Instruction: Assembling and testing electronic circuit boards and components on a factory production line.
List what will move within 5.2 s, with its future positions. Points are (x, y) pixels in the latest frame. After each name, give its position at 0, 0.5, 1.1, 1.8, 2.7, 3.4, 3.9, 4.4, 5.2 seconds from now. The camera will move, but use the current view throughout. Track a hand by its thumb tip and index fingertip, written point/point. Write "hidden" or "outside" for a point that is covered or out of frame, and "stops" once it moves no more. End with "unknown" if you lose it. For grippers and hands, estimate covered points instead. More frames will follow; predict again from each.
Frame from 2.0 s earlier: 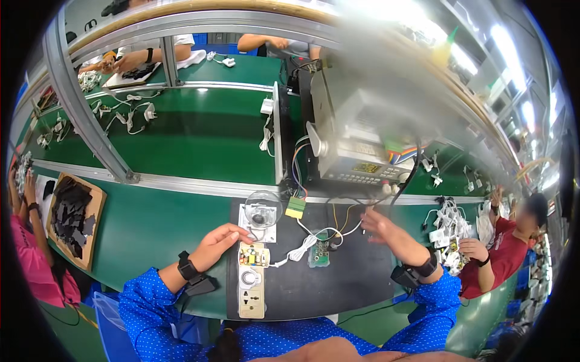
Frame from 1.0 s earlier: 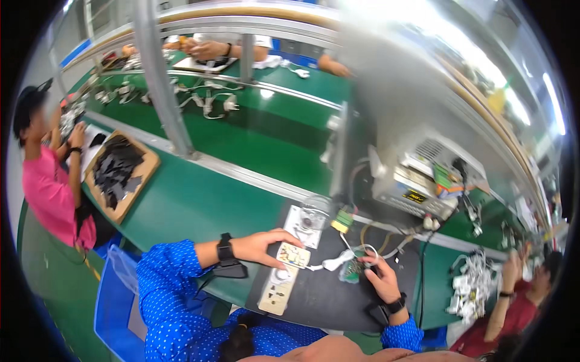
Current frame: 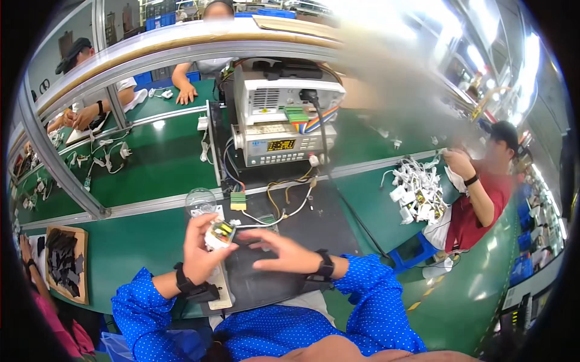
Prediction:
white open charger with cable: (220, 235) (367, 196) (349, 138) (343, 140) stops
white open charger with cable: (203, 123) (203, 123) (203, 123) (203, 123) (170, 190) (169, 235) (168, 249) (186, 240) (203, 248)
left hand: (235, 249)/(215, 216) (232, 274)/(240, 251) (173, 230)/(176, 224) (201, 172)/(195, 156) (163, 194)/(163, 206) (209, 279)/(214, 262) (186, 261)/(191, 244) (195, 253)/(194, 225) (208, 267)/(209, 247)
right hand: (256, 268)/(243, 235) (344, 223)/(363, 187) (350, 144)/(356, 142) (316, 200)/(311, 199) (327, 201)/(320, 199) (241, 273)/(234, 284) (308, 233)/(300, 234) (369, 195)/(348, 194) (281, 231)/(273, 226)

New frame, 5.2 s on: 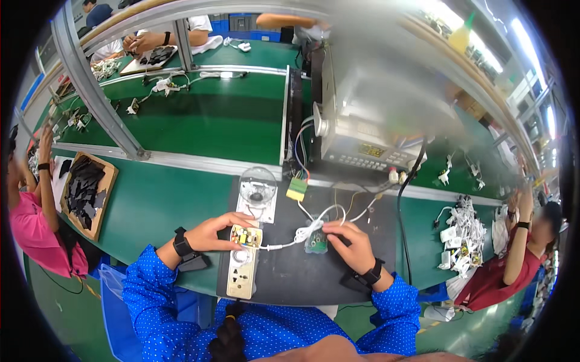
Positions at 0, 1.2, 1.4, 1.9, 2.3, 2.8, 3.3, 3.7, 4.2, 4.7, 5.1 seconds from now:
white open charger with cable: (246, 236) (245, 235) (244, 238) (247, 236) (247, 236) (246, 235) (246, 236) (245, 236) (227, 233) (398, 270) (475, 163)
left hand: (240, 248)/(249, 229) (241, 251)/(253, 227) (241, 251)/(253, 226) (244, 251)/(256, 227) (242, 251)/(253, 227) (237, 252)/(247, 229) (238, 253)/(248, 230) (241, 252)/(251, 227) (251, 248)/(248, 199) (290, 266)/(314, 265) (208, 228)/(205, 200)
right hand: (331, 237)/(326, 229) (328, 245)/(320, 240) (330, 247)/(322, 239) (340, 244)/(332, 239) (349, 238)/(338, 242) (347, 236)/(336, 237) (344, 236)/(335, 229) (331, 245)/(331, 231) (353, 240)/(356, 226) (393, 272)/(397, 241) (464, 167)/(478, 156)

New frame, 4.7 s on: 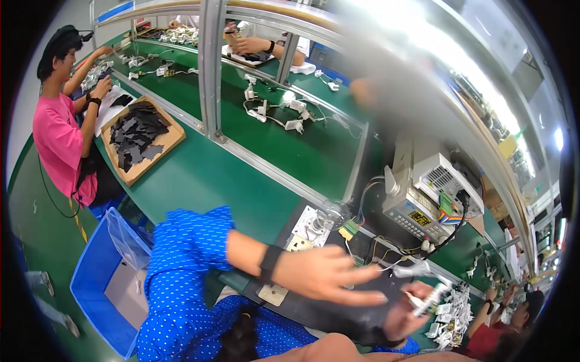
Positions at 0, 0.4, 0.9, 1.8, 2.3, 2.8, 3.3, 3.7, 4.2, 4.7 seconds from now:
white open charger with cable: (430, 300) (486, 250) (453, 259) stops
white open charger with cable: (294, 126) (294, 126) (294, 126) (308, 136) (247, 157) (341, 260) (309, 234) (307, 248) (306, 240) (305, 246)
left hand: (346, 284)/(375, 284) (271, 230)/(280, 206) (267, 199)/(273, 188) (303, 136)/(308, 128) (242, 154)/(239, 130) (314, 228)/(327, 214) (284, 241)/(295, 214) (294, 260)/(310, 241) (292, 254)/(305, 232) (291, 261)/(308, 241)
right hand: (414, 309)/(421, 288) (476, 253)/(490, 247) (444, 255)/(445, 253) (427, 272)/(425, 269) (434, 275)/(435, 269) (375, 270)/(363, 252) (395, 313)/(380, 322) (427, 277)/(413, 280) (407, 270)/(399, 261) (401, 276)/(395, 256)

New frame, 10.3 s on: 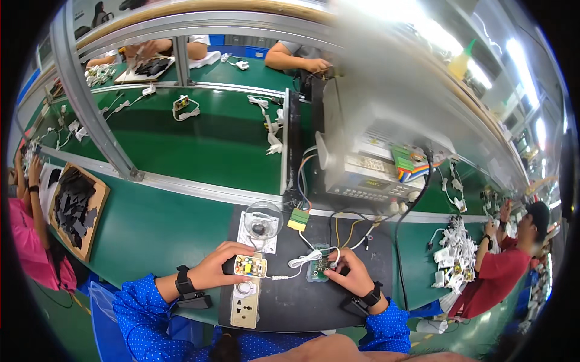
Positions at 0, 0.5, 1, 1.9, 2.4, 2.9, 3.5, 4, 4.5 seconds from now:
white open charger with cable: (250, 266) (247, 261) (396, 307) (418, 197) (427, 208) (427, 208) (427, 208) hidden hidden
white open charger with cable: (274, 145) (274, 145) (274, 145) (273, 144) (209, 154) (288, 269) (257, 257) (263, 249) (259, 254)
left hand: (247, 281)/(253, 256) (251, 278)/(240, 255) (344, 296)/(361, 284) (266, 154)/(270, 138) (223, 175)/(198, 144) (276, 288)/(271, 258) (255, 269)/(255, 245) (252, 266)/(254, 245) (249, 268)/(252, 243)
right hand: (327, 273)/(330, 259) (355, 258)/(367, 244) (391, 312)/(393, 268) (413, 199)/(420, 194) (434, 220)/(431, 212) (335, 303)/(298, 269) (420, 254)/(406, 261) (330, 251)/(329, 243) (332, 258)/(332, 250)

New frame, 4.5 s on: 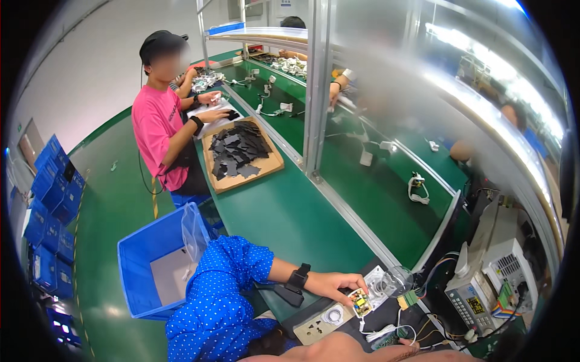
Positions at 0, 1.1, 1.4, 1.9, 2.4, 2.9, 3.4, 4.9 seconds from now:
white open charger with cable: (360, 303) (356, 311) (354, 309) (359, 307) (357, 305) (358, 305) (352, 309) (366, 276)
left hand: (350, 306)/(367, 292) (346, 318)/(366, 302) (337, 315)/(360, 302) (330, 310)/(355, 297) (329, 310)/(353, 297) (331, 311)/(355, 300) (335, 314)/(360, 304) (345, 292)/(366, 272)
right hand: (396, 347)/(402, 341) (390, 356)/(398, 351) (390, 354)/(396, 347) (392, 356)/(402, 347) (389, 357)/(398, 348) (388, 359)/(398, 348) (390, 359)/(399, 350) (414, 353)/(422, 345)

